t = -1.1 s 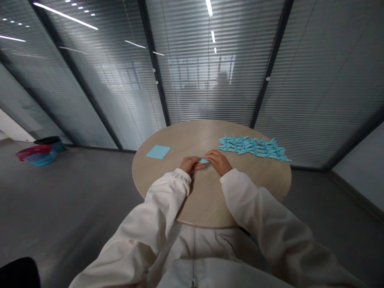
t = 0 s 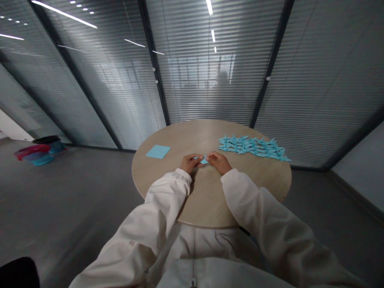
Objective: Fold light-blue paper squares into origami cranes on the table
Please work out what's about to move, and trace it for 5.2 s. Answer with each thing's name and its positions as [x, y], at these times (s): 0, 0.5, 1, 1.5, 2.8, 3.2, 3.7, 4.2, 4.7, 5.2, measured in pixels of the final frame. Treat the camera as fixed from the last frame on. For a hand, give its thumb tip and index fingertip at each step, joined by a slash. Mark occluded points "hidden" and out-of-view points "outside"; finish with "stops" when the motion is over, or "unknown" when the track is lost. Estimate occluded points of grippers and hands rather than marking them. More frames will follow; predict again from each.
right hand: [206, 159]/[207, 158] [206, 159]/[207, 159] [206, 159]/[207, 159] [207, 158]/[207, 159] [204, 163]/[203, 159] [204, 164]/[203, 162] [205, 162]/[205, 160] [206, 160]/[209, 160] [207, 161]/[209, 159] [208, 159]/[213, 153]

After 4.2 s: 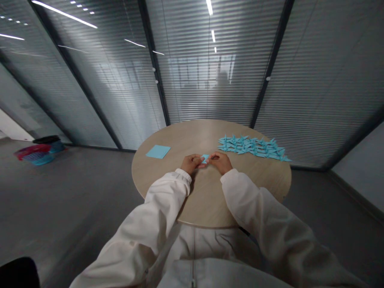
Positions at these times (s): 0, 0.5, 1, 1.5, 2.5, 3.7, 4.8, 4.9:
left hand: [206, 159]/[204, 159] [207, 160]/[205, 159] [207, 161]/[204, 159] [206, 161]/[201, 151] [206, 163]/[210, 158] [207, 162]/[206, 163] [205, 158]/[204, 158] [205, 158]/[204, 157]
right hand: [206, 160]/[209, 160] [207, 161]/[209, 160] [208, 159]/[213, 153] [208, 160]/[215, 151] [209, 160]/[213, 153] [207, 159]/[205, 158] stops

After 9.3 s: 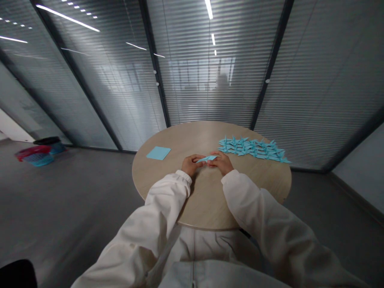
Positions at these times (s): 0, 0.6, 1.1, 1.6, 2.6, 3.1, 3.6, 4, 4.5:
left hand: [207, 163]/[205, 158] [206, 163]/[205, 157] [201, 158]/[200, 151] [205, 160]/[203, 158] [204, 161]/[202, 162] stops
right hand: [207, 162]/[211, 154] [209, 160]/[211, 155] [210, 158]/[213, 154] [208, 160]/[208, 153] [205, 163]/[204, 163] [205, 163]/[204, 164] [206, 162]/[203, 164] [205, 162]/[203, 164] [206, 161]/[202, 161]

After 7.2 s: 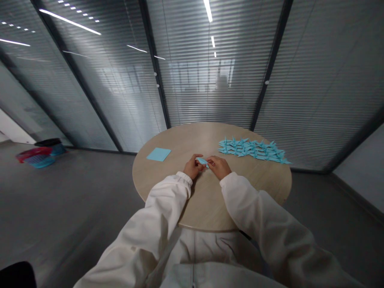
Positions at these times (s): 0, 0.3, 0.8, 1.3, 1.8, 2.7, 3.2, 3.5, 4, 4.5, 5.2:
partly folded light-blue paper crane: [202, 162] [202, 161] [203, 159] [204, 160] [205, 159] [209, 159] [208, 159] [208, 158] [208, 160] [207, 161] [206, 164]
left hand: [206, 166]/[202, 157] [208, 166]/[202, 161] [207, 163]/[203, 162] [203, 162]/[202, 158] [204, 161]/[203, 159] [205, 164]/[207, 159] [206, 162]/[205, 158] stops
right hand: [208, 164]/[205, 162] [208, 163]/[205, 161] [207, 163]/[206, 160] [205, 163]/[206, 160] [206, 163]/[208, 159] [208, 160]/[213, 155] [209, 159]/[209, 157] [209, 159]/[210, 156] [208, 160]/[208, 157] [207, 162]/[207, 159] [206, 163]/[207, 163]

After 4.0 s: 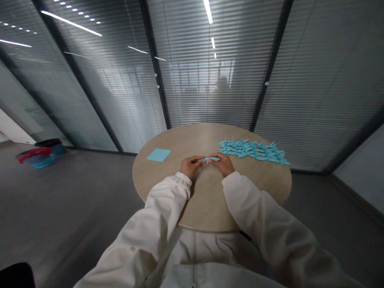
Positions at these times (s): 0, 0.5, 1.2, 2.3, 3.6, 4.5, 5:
partly folded light-blue paper crane: [208, 160] [207, 161] [206, 165] [204, 163] [201, 168] [204, 166] [204, 163]
right hand: [208, 161]/[209, 158] [207, 162]/[208, 160] [206, 164]/[208, 163] [207, 164]/[208, 161] [205, 172]/[202, 169] [205, 163]/[204, 165] [206, 161]/[207, 162]

